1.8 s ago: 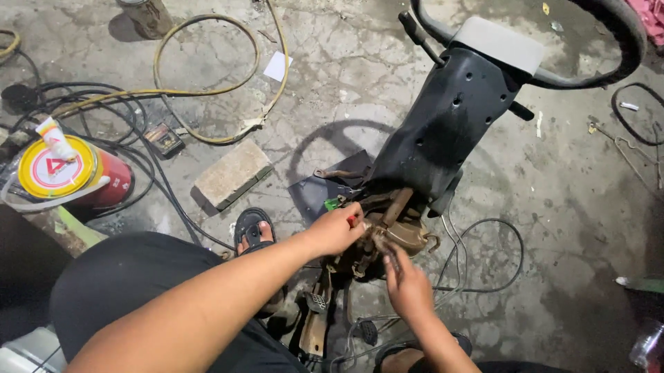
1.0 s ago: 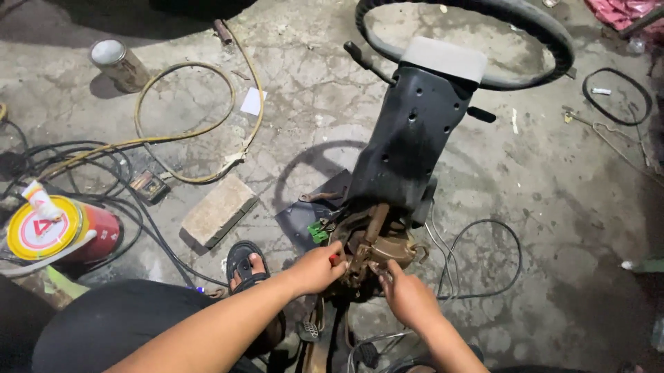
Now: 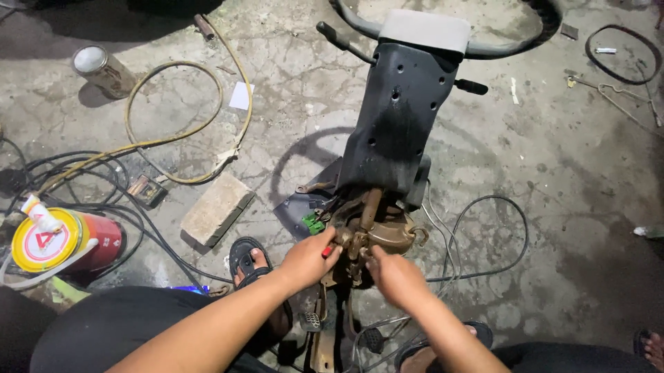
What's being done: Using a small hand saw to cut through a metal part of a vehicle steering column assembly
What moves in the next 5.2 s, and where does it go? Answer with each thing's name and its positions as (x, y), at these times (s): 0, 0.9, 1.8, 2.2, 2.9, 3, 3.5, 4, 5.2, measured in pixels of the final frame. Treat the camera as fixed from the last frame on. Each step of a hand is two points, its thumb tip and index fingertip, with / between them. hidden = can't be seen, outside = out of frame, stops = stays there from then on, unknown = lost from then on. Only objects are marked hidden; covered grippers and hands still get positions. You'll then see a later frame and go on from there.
small red-handled tool: (327, 251) (307, 240) (295, 252) (295, 251) (297, 253) (295, 255) (296, 255) (297, 247) (307, 261)
left hand: (340, 250)/(332, 245) (312, 249)/(311, 234) (292, 258)/(291, 241) (289, 257)/(289, 240) (282, 261)/(288, 251) (285, 262)/(286, 255) (280, 261)/(292, 244) (305, 248)/(301, 243) (308, 261)/(307, 250)
right hand: (367, 266)/(370, 256) (366, 263)/(345, 241) (319, 258)/(311, 239) (331, 262)/(309, 244) (340, 265)/(309, 252) (330, 262)/(302, 242) (314, 246)/(313, 237) (322, 267)/(321, 245) (327, 271)/(329, 252)

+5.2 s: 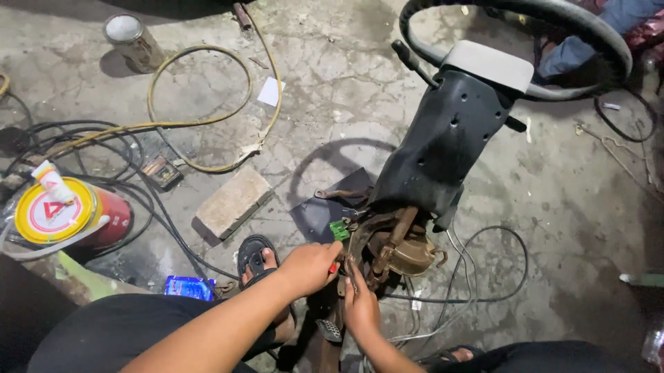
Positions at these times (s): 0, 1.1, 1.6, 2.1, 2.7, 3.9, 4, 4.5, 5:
small red-handled tool: (333, 268) (334, 266) (367, 256) (371, 268) (396, 285) (385, 283) (385, 272) (372, 266) (372, 266)
left hand: (335, 269)/(334, 258) (337, 268)/(333, 259) (382, 257)/(371, 253) (387, 268)/(379, 262) (406, 277)/(408, 266) (399, 286)/(392, 278) (393, 273)/(391, 269) (378, 268)/(374, 264) (378, 266)/(374, 261)
right hand: (349, 281)/(351, 262) (350, 279)/(347, 257) (420, 278)/(416, 255) (425, 265)/(419, 249) (412, 273)/(408, 253) (425, 258)/(418, 248) (417, 262)/(410, 245) (409, 262)/(401, 248) (401, 260)/(397, 248)

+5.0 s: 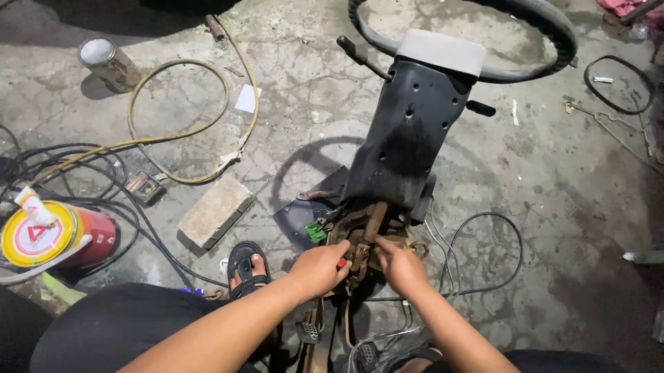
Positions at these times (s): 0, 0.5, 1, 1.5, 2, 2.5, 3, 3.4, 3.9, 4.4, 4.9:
small red-handled tool: (341, 263) (340, 255) (343, 252) (342, 261) (340, 266) (341, 258) (338, 264) (337, 271) (352, 281) (380, 286) (394, 293)
left hand: (347, 263)/(344, 258) (352, 255)/(347, 250) (355, 250)/(348, 245) (350, 264)/(344, 255) (344, 266)/(342, 255) (350, 257)/(346, 251) (346, 264)/(343, 259) (348, 269)/(345, 261) (352, 272)/(355, 273) (368, 272)/(383, 266) (390, 279)/(399, 274)
right hand: (379, 254)/(375, 243) (387, 246)/(384, 236) (386, 262)/(384, 266) (394, 206)/(389, 177) (388, 227)/(375, 193) (386, 242)/(370, 216) (385, 245)/(364, 221) (385, 241)/(378, 210) (388, 271)/(384, 245) (410, 267)/(407, 249) (412, 276)/(403, 251)

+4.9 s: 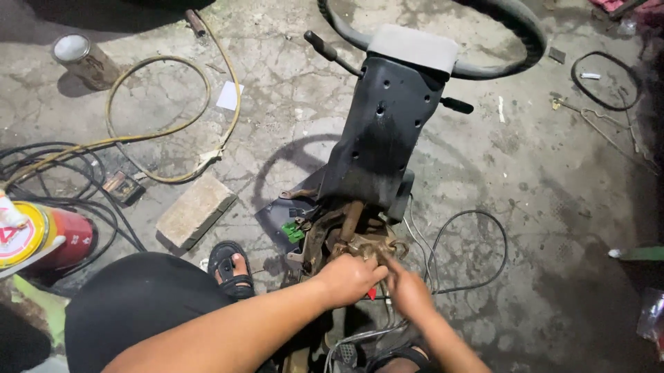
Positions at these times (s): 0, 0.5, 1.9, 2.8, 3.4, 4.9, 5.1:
small red-handled tool: (371, 293) (342, 309) (310, 268) (312, 273) (313, 271) (361, 281) (359, 289)
left hand: (368, 280)/(376, 275) (341, 294)/(348, 290) (322, 269)/(318, 260) (321, 272)/(318, 263) (323, 270)/(317, 264) (351, 268)/(365, 259) (354, 274)/(364, 268)
right hand: (391, 276)/(382, 251) (380, 261)/(376, 239) (369, 258)/(365, 239) (366, 249)/(367, 236) (370, 254)/(367, 237) (378, 273)/(376, 250) (381, 263)/(381, 244)

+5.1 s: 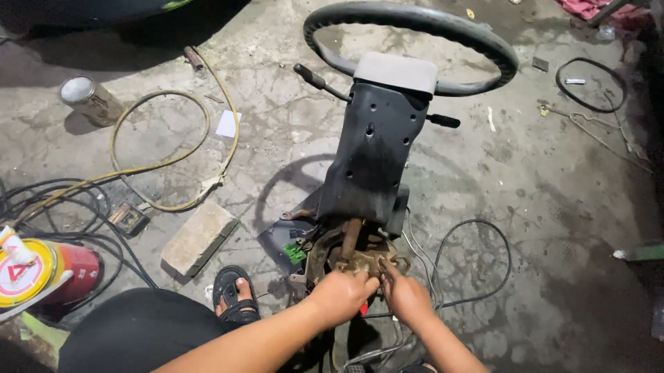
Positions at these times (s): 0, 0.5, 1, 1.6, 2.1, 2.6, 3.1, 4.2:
small red-handled tool: (363, 308) (353, 340) (329, 293) (311, 272) (304, 267) (302, 259) (303, 262) (307, 257)
left hand: (358, 292)/(367, 286) (351, 324)/(357, 318) (316, 287)/(328, 282) (328, 272)/(319, 276) (322, 266)/(315, 275) (317, 261)/(307, 269) (314, 271)/(305, 272) (319, 256)/(309, 259)
right hand: (384, 279)/(383, 261) (365, 282)/(358, 263) (362, 278)/(358, 273) (338, 304)/(348, 276) (343, 306)/(347, 273) (345, 299)/(330, 276) (354, 280)/(334, 258) (343, 286)/(334, 270)

